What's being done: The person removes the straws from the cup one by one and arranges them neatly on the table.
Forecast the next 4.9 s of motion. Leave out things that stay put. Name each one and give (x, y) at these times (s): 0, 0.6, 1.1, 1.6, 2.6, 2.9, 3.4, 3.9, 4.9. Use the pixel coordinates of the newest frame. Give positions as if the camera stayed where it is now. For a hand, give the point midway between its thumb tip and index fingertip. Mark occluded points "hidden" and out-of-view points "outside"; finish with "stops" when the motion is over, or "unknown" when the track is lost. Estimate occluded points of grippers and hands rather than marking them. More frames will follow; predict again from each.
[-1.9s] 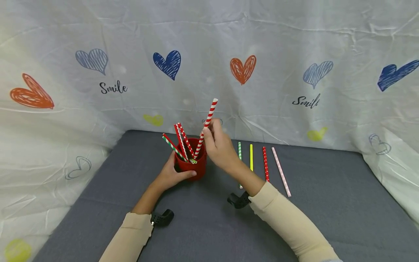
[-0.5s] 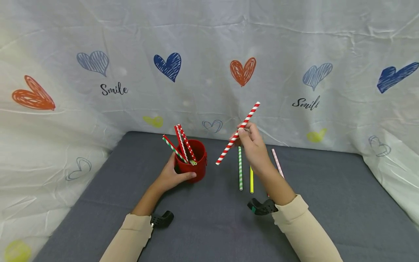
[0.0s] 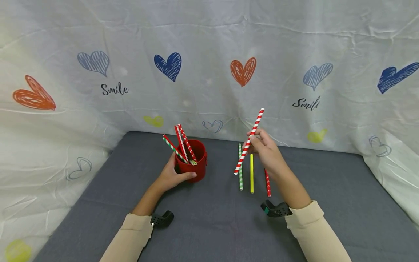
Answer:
red and white striped straw: (249, 141) (261, 149) (271, 153) (282, 156) (292, 165) (294, 167) (295, 171) (294, 173) (295, 177)
right hand: (247, 136) (258, 143) (269, 147) (279, 151) (288, 157) (290, 159) (290, 164) (290, 164) (291, 169)

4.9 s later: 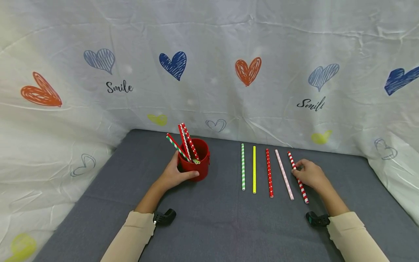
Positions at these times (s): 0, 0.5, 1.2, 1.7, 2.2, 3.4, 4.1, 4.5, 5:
right hand: (294, 170) (294, 170) (294, 171) (297, 168) (289, 158) (229, 152) (200, 143) (192, 145) (189, 155)

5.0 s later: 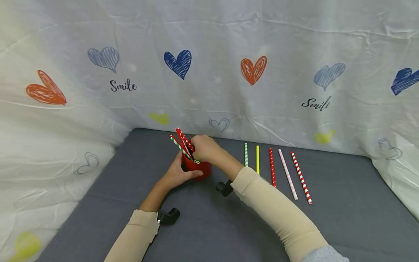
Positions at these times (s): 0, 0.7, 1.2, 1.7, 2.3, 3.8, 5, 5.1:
red straw with white hearts: (188, 145) (187, 142) (188, 138) (194, 134) (205, 128) (225, 129) (248, 149) (251, 151)
right hand: (193, 155) (191, 152) (190, 146) (193, 141) (202, 132) (221, 129) (248, 139) (251, 141)

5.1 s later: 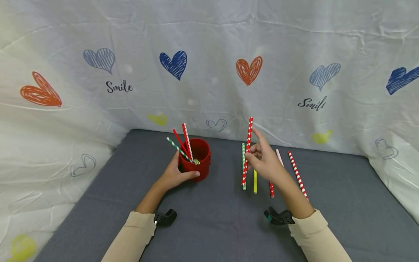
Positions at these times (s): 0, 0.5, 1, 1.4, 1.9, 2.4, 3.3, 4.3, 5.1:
red straw with white hearts: (247, 151) (261, 155) (276, 160) (287, 164) (300, 166) (309, 171) (317, 179) stops
right hand: (247, 141) (260, 145) (275, 151) (286, 154) (298, 157) (306, 162) (315, 173) (315, 173) (308, 167)

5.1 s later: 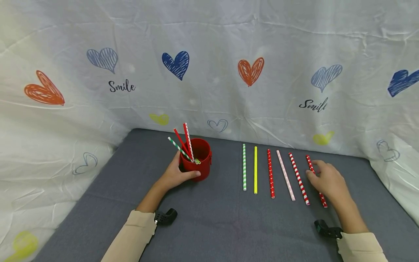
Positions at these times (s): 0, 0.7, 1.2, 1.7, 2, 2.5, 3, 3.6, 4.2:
lime green straw: (199, 162) (199, 162) (199, 162) (199, 162) (199, 162) (199, 162) (198, 162) (197, 161) (203, 155)
right hand: (309, 168) (281, 164) (255, 166) (223, 168) (208, 165) (197, 165) (195, 164) (194, 164) (200, 159)

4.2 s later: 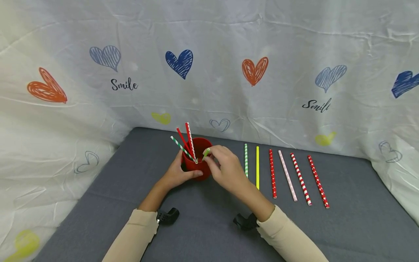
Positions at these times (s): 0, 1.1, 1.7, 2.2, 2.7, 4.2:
lime green straw: (206, 154) (231, 150) (236, 168) (243, 202) (244, 221) (246, 230)
right hand: (203, 158) (233, 149) (242, 157) (240, 179) (239, 202) (241, 213)

